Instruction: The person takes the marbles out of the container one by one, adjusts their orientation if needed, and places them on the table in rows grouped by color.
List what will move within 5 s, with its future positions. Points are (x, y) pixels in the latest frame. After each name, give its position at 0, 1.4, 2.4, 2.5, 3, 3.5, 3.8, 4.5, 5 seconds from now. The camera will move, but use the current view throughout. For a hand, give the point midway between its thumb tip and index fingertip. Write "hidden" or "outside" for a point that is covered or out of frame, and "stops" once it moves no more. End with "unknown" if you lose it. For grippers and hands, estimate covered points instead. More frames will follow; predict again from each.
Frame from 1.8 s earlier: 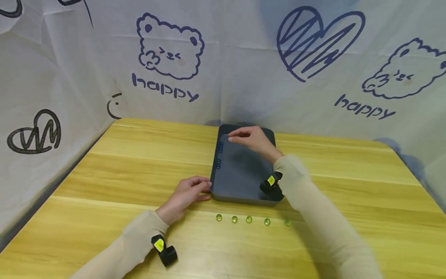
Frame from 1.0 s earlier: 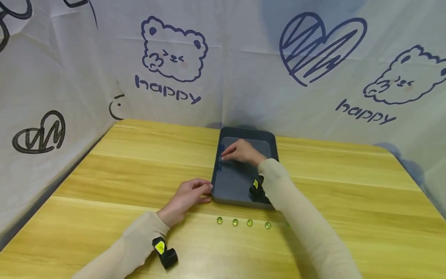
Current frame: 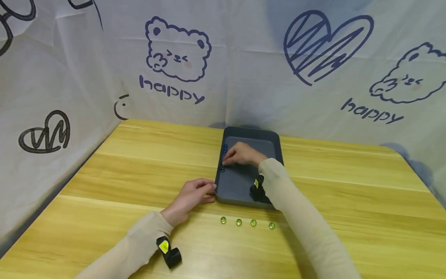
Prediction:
blue glass marble: (223, 164) (246, 184) (222, 237) stops
right hand: (222, 162) (244, 182) (220, 232) (219, 233) (217, 234) stops

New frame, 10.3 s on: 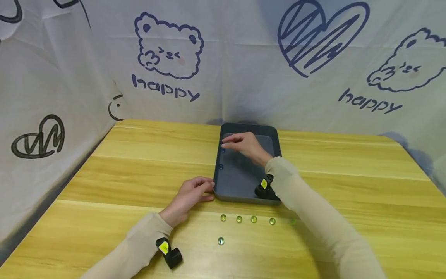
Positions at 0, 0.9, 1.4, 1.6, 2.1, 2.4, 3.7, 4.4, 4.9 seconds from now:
blue glass marble: (221, 167) (221, 164) (221, 163) (221, 162) (222, 159) (225, 156) (243, 163) (245, 191) (240, 212)
right hand: (221, 144) (220, 161) (220, 161) (220, 161) (220, 159) (223, 154) (240, 162) (241, 189) (238, 208)

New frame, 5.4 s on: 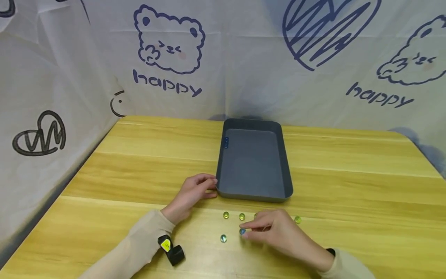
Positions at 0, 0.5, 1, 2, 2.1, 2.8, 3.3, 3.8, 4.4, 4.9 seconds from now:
blue glass marble: (242, 231) (239, 239) stops
right hand: (239, 226) (236, 232) (236, 234) (237, 234) (236, 235) (236, 233) (236, 233) (241, 226) (248, 127) (233, 120)

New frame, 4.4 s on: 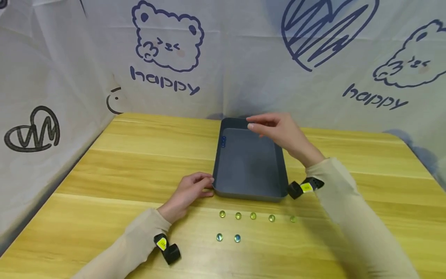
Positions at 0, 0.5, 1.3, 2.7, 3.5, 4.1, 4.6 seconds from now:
blue glass marble: (223, 146) (223, 146) (223, 146) (224, 146) (224, 144) (234, 123) (238, 123)
right hand: (246, 126) (231, 119) (223, 140) (221, 145) (221, 143) (231, 124) (234, 124)

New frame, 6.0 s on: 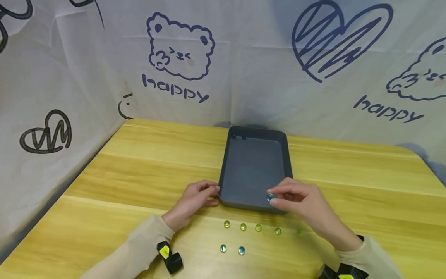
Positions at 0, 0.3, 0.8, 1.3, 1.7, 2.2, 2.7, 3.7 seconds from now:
blue glass marble: (270, 197) (270, 222) (266, 250) (263, 255) stops
right hand: (265, 194) (266, 217) (263, 241) (260, 247) stops

